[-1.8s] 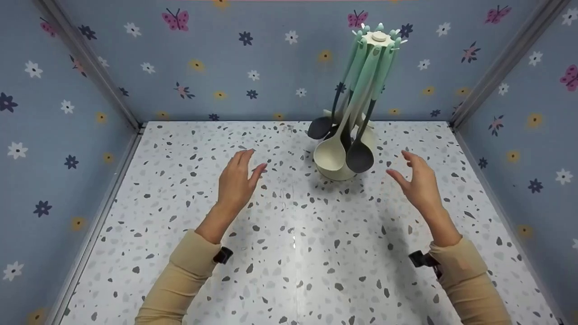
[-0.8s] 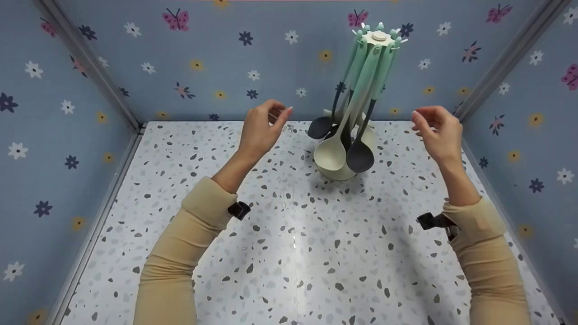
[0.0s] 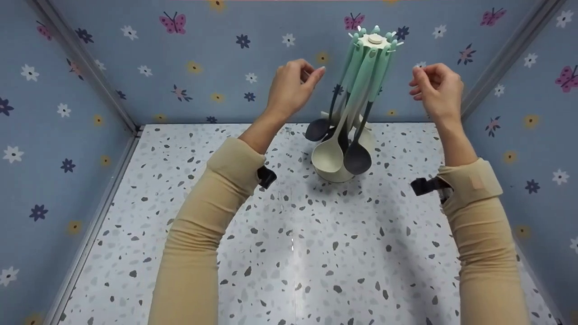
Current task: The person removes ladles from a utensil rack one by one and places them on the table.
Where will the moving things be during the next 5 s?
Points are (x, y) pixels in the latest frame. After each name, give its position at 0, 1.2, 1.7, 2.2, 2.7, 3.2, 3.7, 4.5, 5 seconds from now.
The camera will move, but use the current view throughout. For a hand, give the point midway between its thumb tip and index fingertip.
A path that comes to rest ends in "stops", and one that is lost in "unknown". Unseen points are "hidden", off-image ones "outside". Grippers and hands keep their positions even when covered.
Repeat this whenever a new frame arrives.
cream utensil rack: (354, 111) (354, 111) (354, 111) (353, 111) (353, 112) (350, 115) (343, 120) (333, 130) (322, 137)
cream ladle with mint handle: (346, 114) (346, 114) (348, 112) (347, 112) (346, 113) (342, 117) (334, 121) (323, 131) (311, 138)
dark ladle with mint handle: (332, 104) hidden hidden hidden hidden hidden hidden (309, 132) (299, 133)
left hand: (315, 69) (353, 39) (352, 42) (349, 45) (343, 45) (339, 49) (329, 55) (317, 64) (304, 71)
right hand: (407, 68) (393, 42) (391, 43) (390, 44) (389, 46) (387, 48) (379, 53) (368, 61) (356, 68)

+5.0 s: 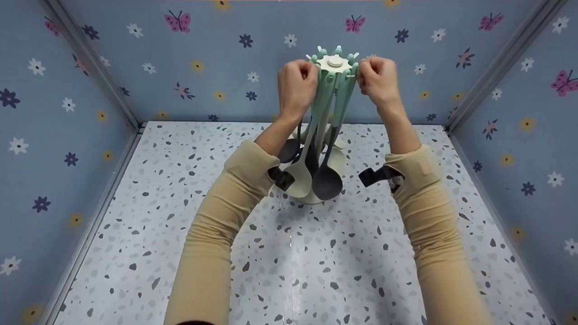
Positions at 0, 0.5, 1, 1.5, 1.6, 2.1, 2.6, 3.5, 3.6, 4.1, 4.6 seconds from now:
cream utensil rack: (322, 134) (312, 140) (306, 145) stops
cream ladle with mint handle: (311, 135) (300, 140) (294, 145) stops
dark ladle with mint handle: (299, 129) (291, 127) (287, 127) stops
left hand: (305, 69) (291, 77) (281, 82) (283, 83) (284, 83) (285, 83) (284, 83) (283, 94) (282, 102) (285, 136) (287, 150)
right hand: (355, 67) (345, 74) (338, 79) (339, 82) (339, 82) (336, 74) (327, 83) stops

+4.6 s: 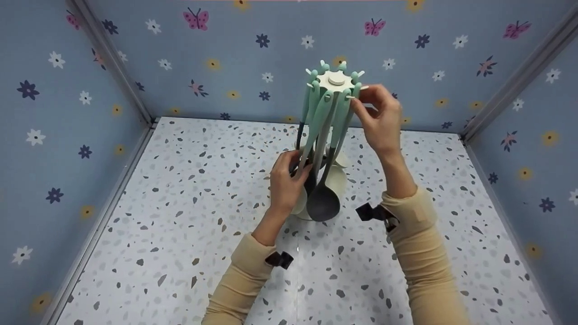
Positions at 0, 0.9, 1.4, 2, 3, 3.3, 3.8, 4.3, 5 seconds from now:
cream ladle with mint handle: (307, 151) (307, 152) (306, 153) (286, 157) (262, 177) (262, 184) (263, 193) stops
left hand: (300, 154) (298, 161) (297, 161) (280, 165) (256, 184) (257, 190) (256, 196) stops

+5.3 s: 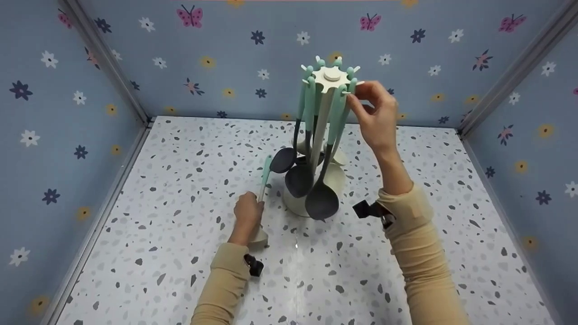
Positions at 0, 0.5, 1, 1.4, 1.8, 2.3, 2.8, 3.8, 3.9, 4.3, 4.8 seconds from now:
dark ladle with mint handle: (308, 138) (308, 138) (308, 138) (308, 138) (308, 138) (308, 138) (307, 138) (299, 140) (297, 140) (285, 143) (259, 145)
left hand: (253, 197) (255, 183) (270, 169) (290, 156) (301, 146) (305, 142) (303, 145) (296, 147) (295, 147) (283, 150) (257, 153)

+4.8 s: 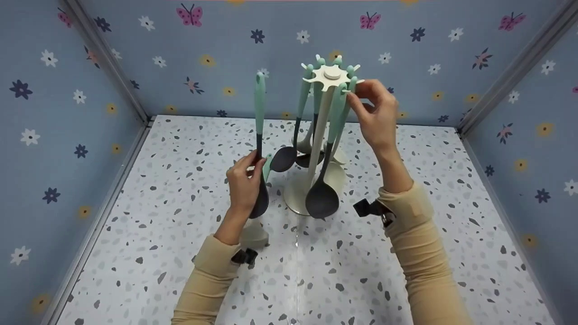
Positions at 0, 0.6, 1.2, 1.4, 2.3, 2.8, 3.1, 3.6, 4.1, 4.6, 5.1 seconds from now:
dark ladle with mint handle: (259, 144) (239, 154) (235, 171) (235, 174) (238, 186) (240, 187) (240, 188) (241, 186) (239, 192) stops
left hand: (257, 151) (235, 162) (230, 179) (229, 182) (230, 191) (231, 192) (232, 193) (237, 181) (253, 157) (274, 143) (285, 136)

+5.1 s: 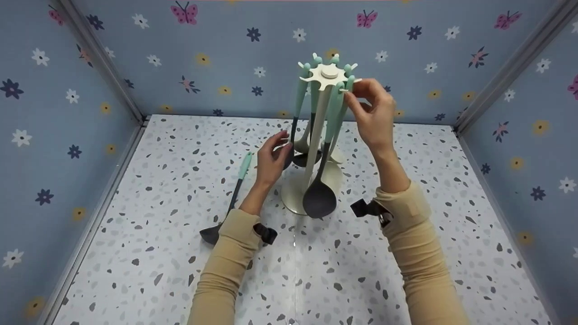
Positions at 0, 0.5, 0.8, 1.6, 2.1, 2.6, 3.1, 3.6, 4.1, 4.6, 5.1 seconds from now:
dark ladle with mint handle: (294, 124) (294, 124) (294, 123) (293, 124) (289, 120) (267, 118) (237, 127) (216, 147) (210, 167) (210, 180) (212, 185)
left hand: (282, 135) (286, 132) (288, 134) (286, 134) (282, 131) (261, 130) (231, 140) (208, 159) (199, 176) (200, 188) (201, 192)

